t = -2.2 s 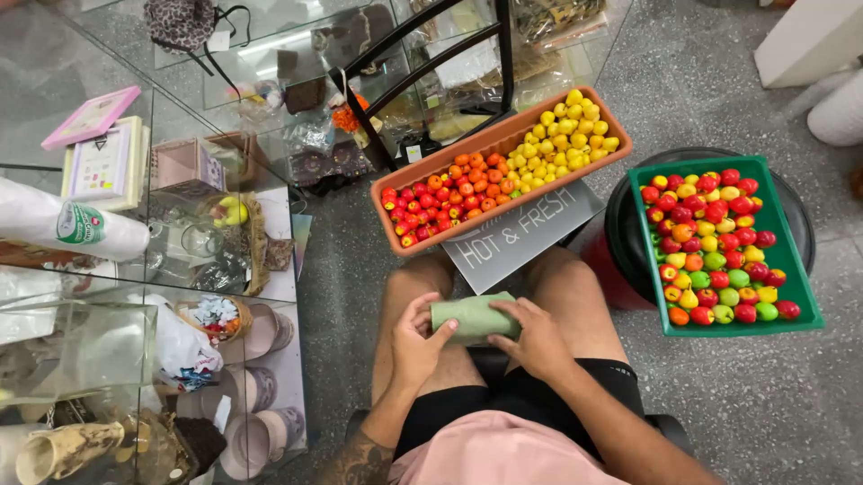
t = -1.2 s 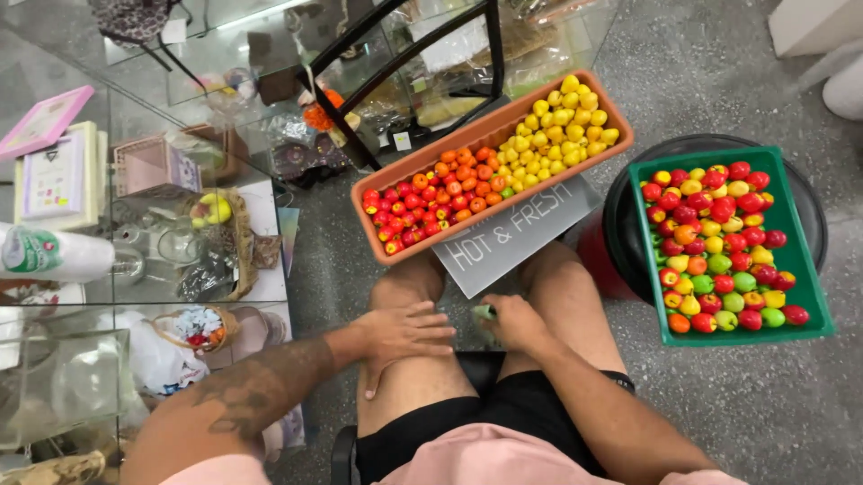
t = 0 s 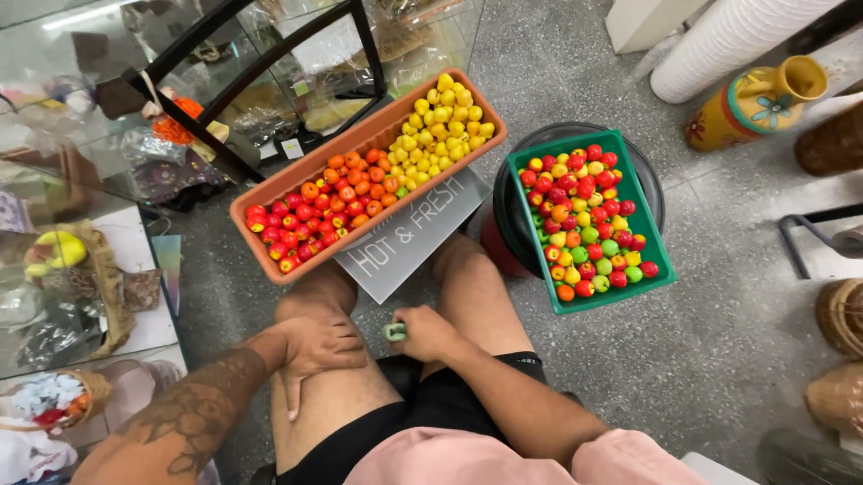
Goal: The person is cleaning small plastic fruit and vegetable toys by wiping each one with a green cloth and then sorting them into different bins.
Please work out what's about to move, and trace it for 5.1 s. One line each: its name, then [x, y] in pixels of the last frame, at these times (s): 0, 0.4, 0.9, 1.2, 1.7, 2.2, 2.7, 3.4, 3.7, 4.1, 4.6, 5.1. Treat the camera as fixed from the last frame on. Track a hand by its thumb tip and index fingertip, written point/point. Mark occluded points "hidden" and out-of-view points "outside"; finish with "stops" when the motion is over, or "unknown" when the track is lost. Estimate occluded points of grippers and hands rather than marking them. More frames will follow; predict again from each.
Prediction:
left hand: [318, 409]/[377, 361] [336, 384]/[380, 365] [325, 368]/[366, 367] [324, 371]/[366, 367] [323, 373]/[362, 367] [324, 373]/[364, 364] [326, 372]/[367, 364] [324, 380]/[367, 365] [325, 380]/[368, 364] [323, 397]/[365, 364] [312, 411]/[365, 360] [318, 399]/[365, 362]
right hand: [391, 346]/[396, 332] [385, 357]/[393, 343] [373, 320]/[390, 333] [374, 315]/[392, 329] [378, 335]/[386, 319] stops

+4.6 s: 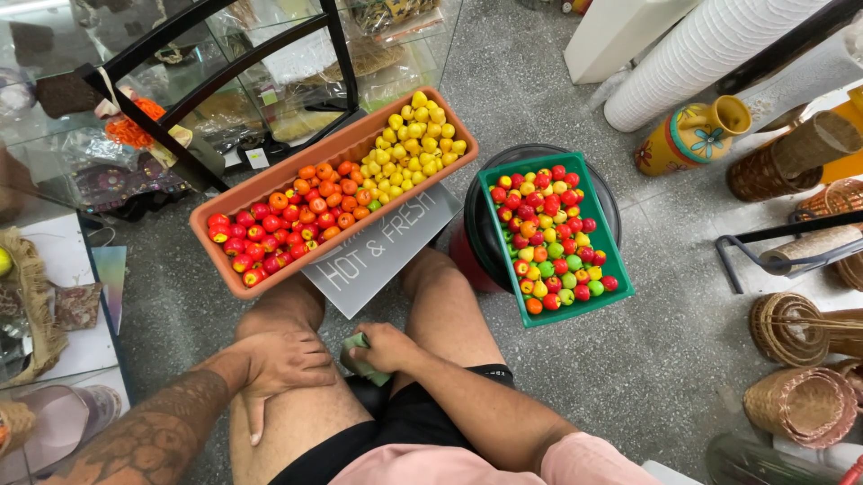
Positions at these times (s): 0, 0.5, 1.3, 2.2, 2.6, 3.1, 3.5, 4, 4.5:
green cloth: [356, 353] [356, 352] [356, 352] [356, 352] [356, 352] [362, 354] [368, 353] [368, 352] [380, 351]
left hand: [286, 437]/[342, 381] [294, 424]/[344, 382] [269, 404]/[334, 386] [299, 411]/[347, 384] [303, 401]/[347, 387] [243, 408]/[333, 383] [257, 405]/[331, 387] [282, 411]/[333, 396] [258, 438]/[307, 403]
right hand: [350, 353]/[355, 341] [351, 353]/[356, 341] [352, 351]/[357, 340] [353, 352]/[358, 340] [354, 351]/[358, 340] [355, 352]/[360, 338] [365, 346]/[367, 333] [367, 344]/[370, 333] [378, 336]/[382, 322]

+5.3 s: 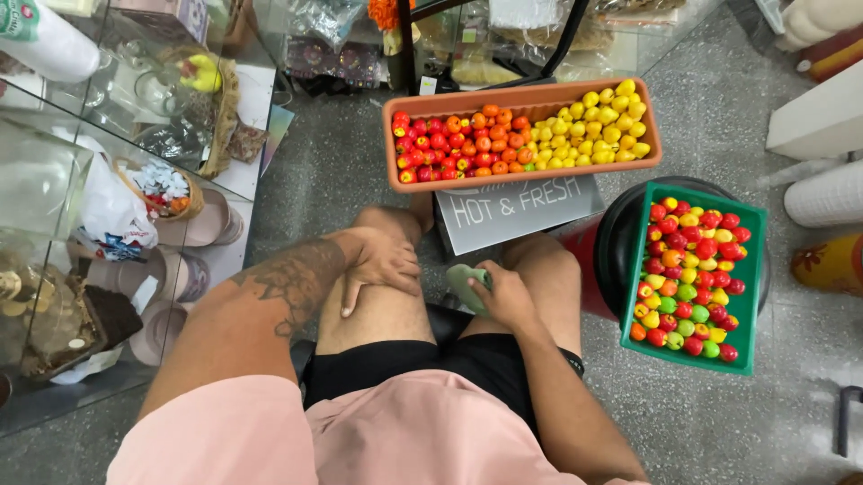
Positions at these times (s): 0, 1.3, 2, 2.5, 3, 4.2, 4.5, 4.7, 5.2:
green cloth: [467, 284] [457, 286] [444, 284] [461, 284] [471, 290] [483, 276] [481, 275] [472, 277] [467, 293]
left hand: [356, 279]/[415, 279] [387, 348]/[448, 324] [365, 348]/[447, 315] [372, 322]/[445, 298] [387, 310]/[453, 290] [429, 330]/[471, 329] [393, 328]/[445, 310] [369, 329]/[436, 303] [378, 324]/[429, 305]
right hand: [470, 282]/[476, 272] [453, 295]/[457, 286] [442, 295]/[444, 283] [456, 293]/[460, 284] [467, 296]/[470, 285] [487, 273]/[489, 253] [482, 278]/[479, 263] [477, 284]/[473, 266] [477, 301]/[470, 282]

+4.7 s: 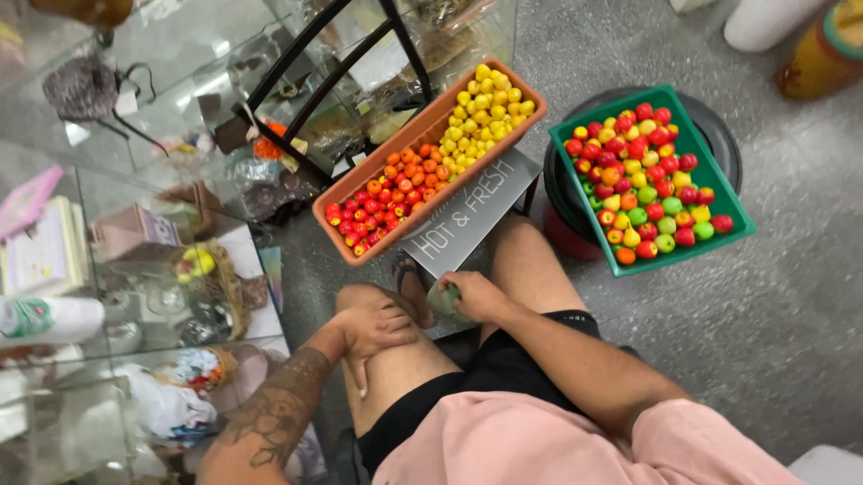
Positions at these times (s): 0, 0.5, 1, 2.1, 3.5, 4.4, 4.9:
green cloth: [445, 298] [450, 313] [452, 317] [458, 326] stops
left hand: [373, 392]/[418, 339] [376, 384]/[410, 345] [386, 364]/[408, 349] [383, 365]/[418, 345] [388, 354]/[419, 339] [383, 388]/[417, 335] [398, 366]/[411, 337]
right hand: [452, 301]/[440, 289] [462, 314]/[447, 303] [463, 317]/[447, 307] [464, 323]/[448, 315] [472, 322]/[466, 330] [466, 327]/[457, 326] [468, 328]/[458, 326]

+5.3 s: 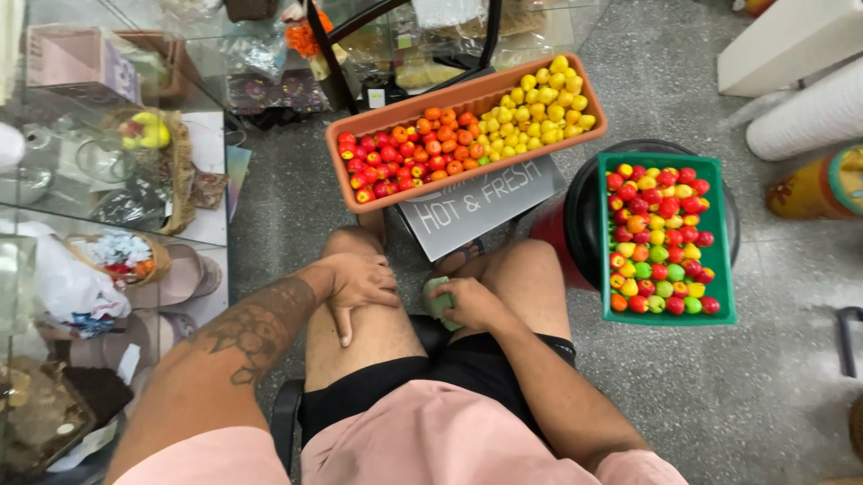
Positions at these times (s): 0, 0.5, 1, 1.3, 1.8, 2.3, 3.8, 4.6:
green cloth: [438, 299] [438, 298] [435, 295] [428, 288] [432, 245] [395, 252] [411, 246] [418, 241]
small red toy apple: hidden hidden hidden hidden hidden [414, 148] [427, 241] [427, 240]
left hand: [357, 327]/[401, 307] [358, 330]/[405, 302] [312, 307]/[397, 298] [414, 278]/[398, 271] [424, 218]/[441, 226] [387, 219]/[395, 232] [423, 248]/[419, 226] [418, 241]/[412, 221]
right hand: [444, 310]/[432, 298] [442, 308]/[430, 296] [442, 306]/[428, 293] [442, 297]/[425, 284] [427, 273]/[441, 212] [402, 155]/[398, 143] [427, 257]/[412, 224] [411, 240]/[413, 222]

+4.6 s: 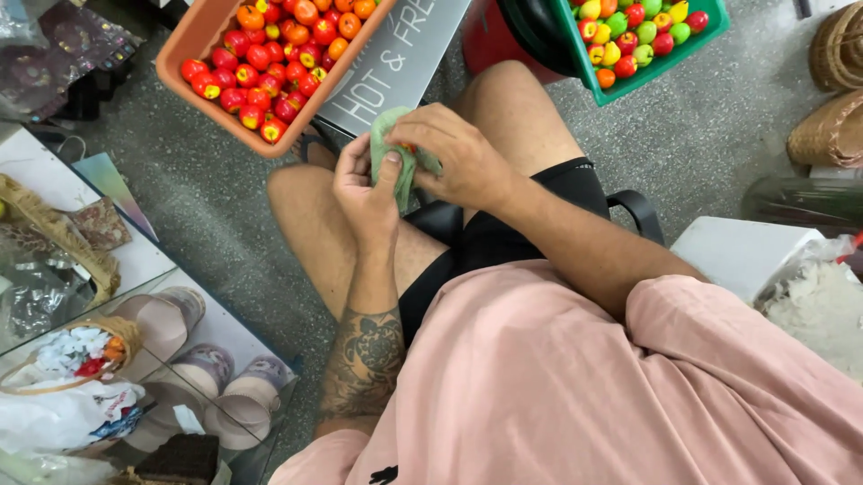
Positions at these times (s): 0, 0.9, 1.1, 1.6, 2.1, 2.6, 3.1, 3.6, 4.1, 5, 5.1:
green cloth: [396, 152] [392, 167] [374, 164] [383, 163] [402, 163] [401, 169] [391, 157] [390, 163] [399, 172] [372, 168] [384, 160]
small red toy apple: [409, 147] [396, 148] [391, 146] [398, 143] [530, 39] hidden hidden hidden hidden hidden hidden
small red toy apple: hidden hidden hidden hidden hidden hidden hidden hidden [297, 50] [375, 147] [387, 155]
left hand: [397, 153]/[374, 133] [378, 148]/[395, 148] [381, 151]/[374, 152] [399, 151]/[378, 148] [357, 158]/[367, 135] [354, 156]/[383, 137] [342, 157]/[371, 129] [321, 155]/[360, 137] [343, 164]/[380, 148] [337, 164]/[362, 148] [370, 150]/[381, 141]
right hand: [394, 159]/[386, 137] [401, 156]/[383, 137] [401, 157]/[384, 138] [406, 157]/[397, 134] [520, 50]/[536, 29] [465, 103]/[471, 69] [459, 120]/[474, 88] [461, 86]/[464, 75] [288, 61]/[278, 53] [390, 167]/[372, 130] [401, 169]/[371, 149]

